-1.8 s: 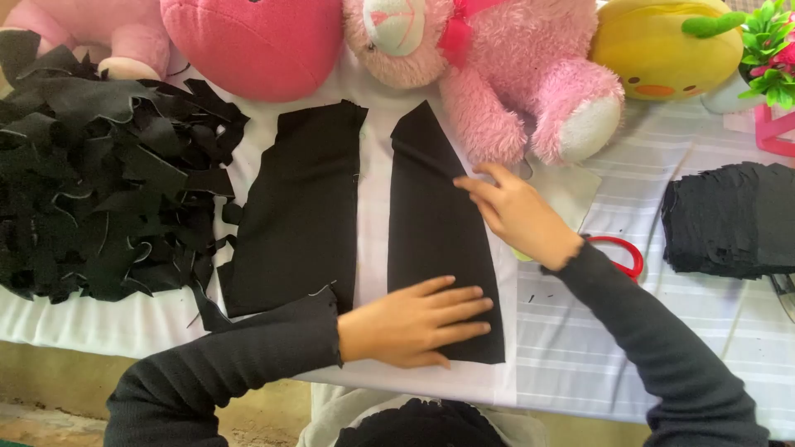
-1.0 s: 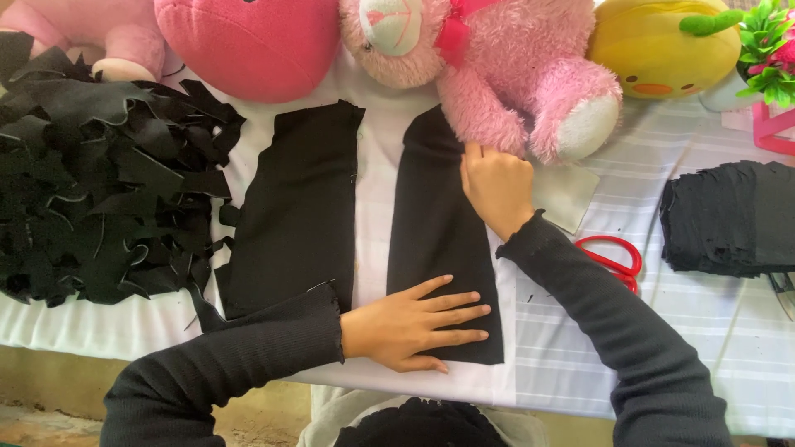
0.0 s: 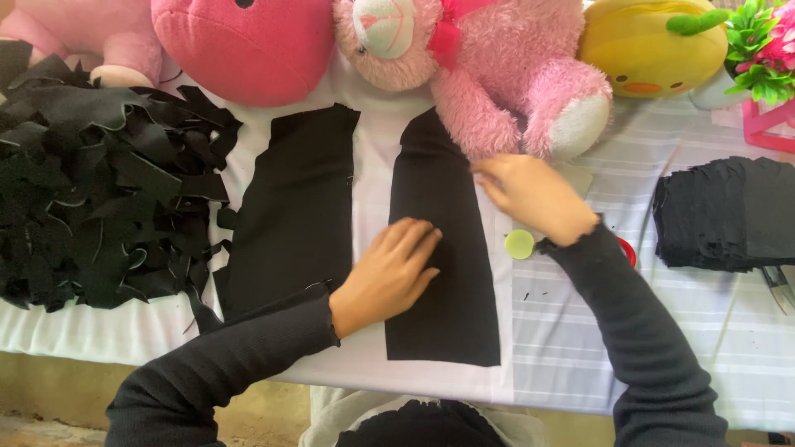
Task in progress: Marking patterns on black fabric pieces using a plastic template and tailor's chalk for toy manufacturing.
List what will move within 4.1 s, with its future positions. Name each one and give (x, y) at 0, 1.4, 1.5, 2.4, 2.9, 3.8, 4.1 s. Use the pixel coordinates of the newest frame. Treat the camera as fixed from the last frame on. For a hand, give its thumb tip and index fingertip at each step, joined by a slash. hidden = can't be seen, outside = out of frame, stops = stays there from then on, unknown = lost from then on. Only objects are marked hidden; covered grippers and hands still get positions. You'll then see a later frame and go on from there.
white plastic template: (571, 180) (575, 181) (575, 181) (448, 256) (416, 284) (439, 297) (439, 299)
left hand: (437, 272)/(440, 233) (432, 266)/(434, 216) (432, 265)/(434, 216) (433, 256)/(444, 240) (412, 238)/(426, 217) (418, 283)/(414, 247) (420, 283)/(417, 246)
right hand: (480, 179)/(474, 171) (517, 189)/(511, 171) (518, 186)/(507, 167) (481, 188)/(457, 179) (447, 258)/(435, 256) (481, 302)/(484, 307) (475, 306)/(481, 309)

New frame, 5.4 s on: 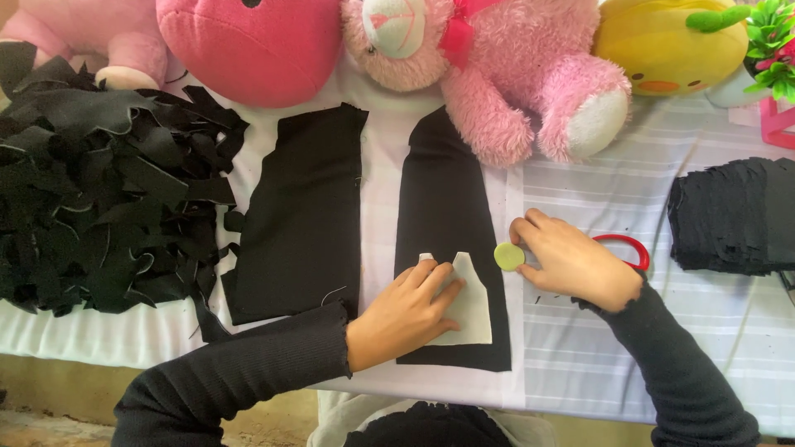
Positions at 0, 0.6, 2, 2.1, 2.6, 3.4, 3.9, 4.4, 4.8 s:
round yellow-green tailor's chalk: (508, 256) (503, 269) (476, 253) (477, 258) (476, 249) (478, 254) (494, 283) (500, 308) (501, 318)
left hand: (460, 327)/(456, 285) (463, 338)/(463, 283) (465, 341)/(474, 291) (463, 341)/(473, 291) (463, 340)/(473, 292) (464, 341)/(479, 296) stops
right hand: (521, 272)/(521, 243) (508, 280)/(496, 248) (481, 250)/(486, 267) (482, 253)/(488, 273) (481, 246)/(487, 264) (476, 255)/(486, 270) (498, 284)/(508, 302) (499, 302)/(515, 329) (498, 312)/(520, 340)

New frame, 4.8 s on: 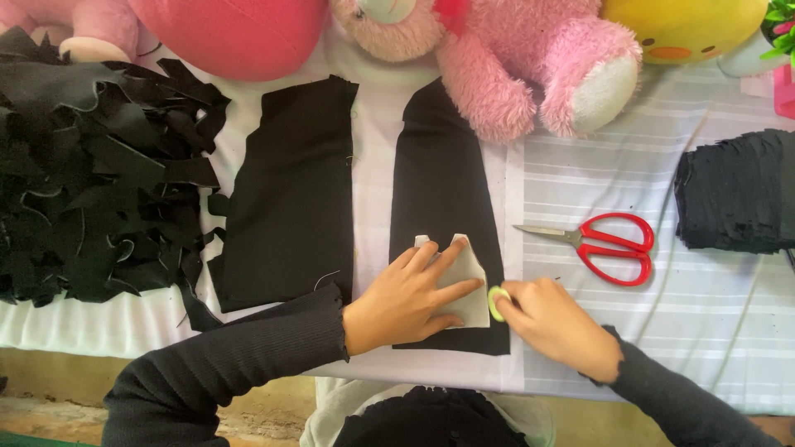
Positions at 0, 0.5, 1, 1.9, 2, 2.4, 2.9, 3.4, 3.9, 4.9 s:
round yellow-green tailor's chalk: (498, 303) (499, 274) (460, 229) (467, 227) (468, 219) (462, 227) (456, 227) (459, 226) (461, 224) hidden
right hand: (496, 294)/(518, 322) (502, 283)/(510, 286) (464, 230)/(460, 224) (474, 229)/(467, 221) (472, 224)/(466, 211) (465, 231)/(459, 218) (472, 223)/(462, 222) (473, 225)/(465, 220) (474, 223)/(467, 218) (452, 244)/(452, 253)

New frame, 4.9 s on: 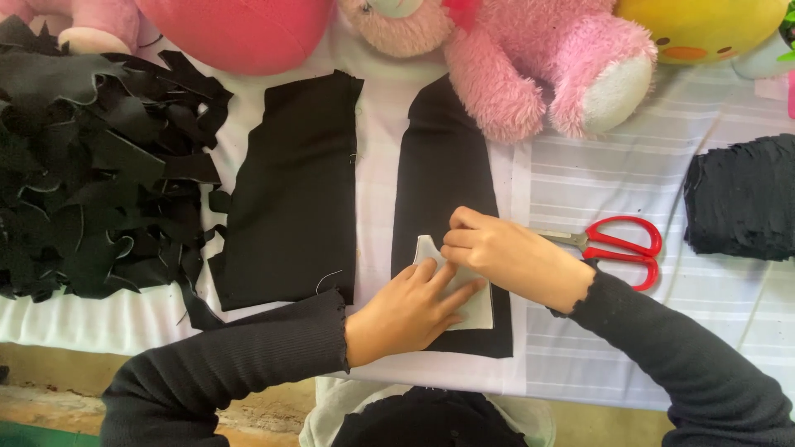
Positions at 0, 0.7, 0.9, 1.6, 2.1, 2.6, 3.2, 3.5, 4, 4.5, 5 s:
round yellow-green tailor's chalk: hidden (462, 238) (464, 238) (466, 238) (449, 231) (439, 232) (439, 234) (441, 237) (433, 235) (425, 232) (409, 235)
left hand: (460, 316)/(480, 283) (460, 315)/(482, 284) (461, 315)/(481, 285) (460, 314)/(445, 275) (459, 313)/(427, 264) (462, 312)/(425, 268) (460, 314)/(455, 260) stops
right hand: (460, 246)/(459, 256) (469, 239)/(463, 227) (471, 244)/(467, 229) (474, 244)/(472, 231) (448, 230)/(457, 236) (437, 226)/(448, 239) (439, 228)/(444, 235) (441, 235)/(442, 235) (465, 246)/(453, 248) (428, 236)/(434, 228) (414, 238)/(415, 230)

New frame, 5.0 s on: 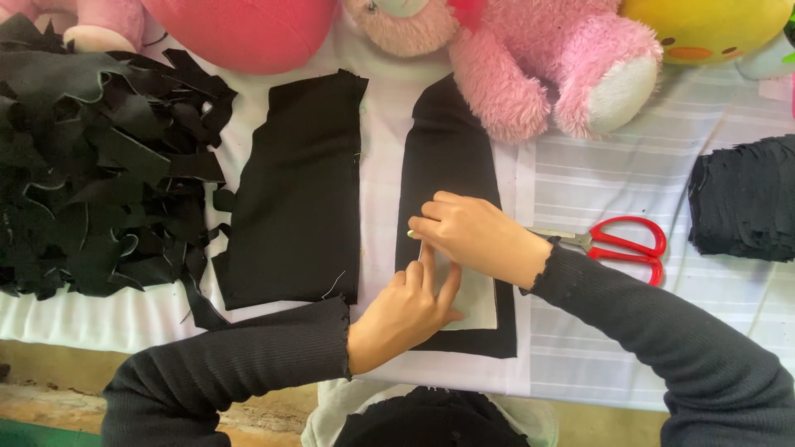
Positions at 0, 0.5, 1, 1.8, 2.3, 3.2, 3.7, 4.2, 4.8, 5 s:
round yellow-green tailor's chalk: (412, 233) (414, 231) (418, 231) (471, 246) (469, 243) (468, 243) (469, 243) (469, 243) (434, 225) (429, 227)
left hand: (463, 317)/(459, 263) (464, 316)/(454, 265) (464, 314)/(455, 264) (462, 313)/(455, 269) (461, 313)/(455, 266) (486, 329)/(454, 266) (476, 330)/(457, 265) stops
right hand: (418, 237)/(419, 229) (418, 234)/(420, 227) (423, 237)/(426, 229) (472, 248)/(491, 246) (470, 242)/(489, 242) (468, 243)/(489, 240) (469, 242)/(490, 242) (469, 244)/(491, 243) (461, 218)/(447, 238) (454, 222)/(448, 242)

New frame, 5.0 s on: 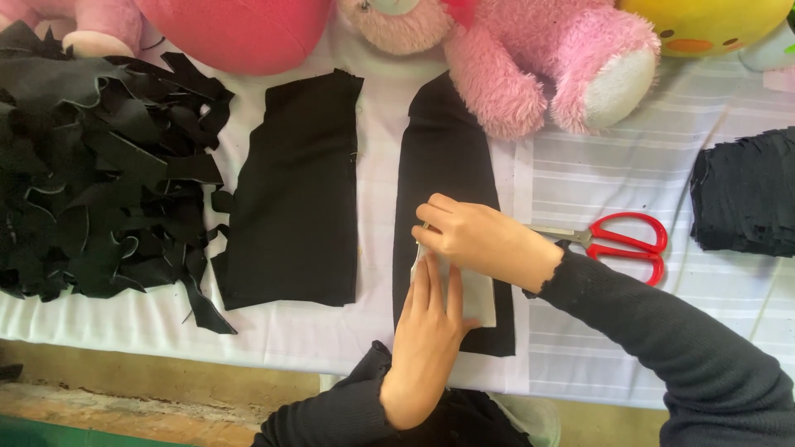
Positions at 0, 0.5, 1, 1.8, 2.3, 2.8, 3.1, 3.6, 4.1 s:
round yellow-green tailor's chalk: (426, 226) (423, 235) (420, 244) (437, 242) hidden hidden hidden (405, 300) (487, 259)
left hand: (477, 323)/(449, 259) (478, 318)/(448, 266) (475, 323)/(451, 259) (492, 323)/(446, 274) (488, 314)/(448, 311) (471, 320)/(460, 316) (474, 322)/(455, 315) (482, 315)/(447, 301) (438, 295)/(447, 265)
right hand: (451, 220)/(445, 241) (434, 245)/(442, 271) (450, 244)/(427, 240) (456, 246)/(451, 242) (432, 261)/(442, 278) (419, 295)/(421, 315) (439, 300)/(434, 329) (416, 292)/(405, 304) (487, 268)/(481, 257)

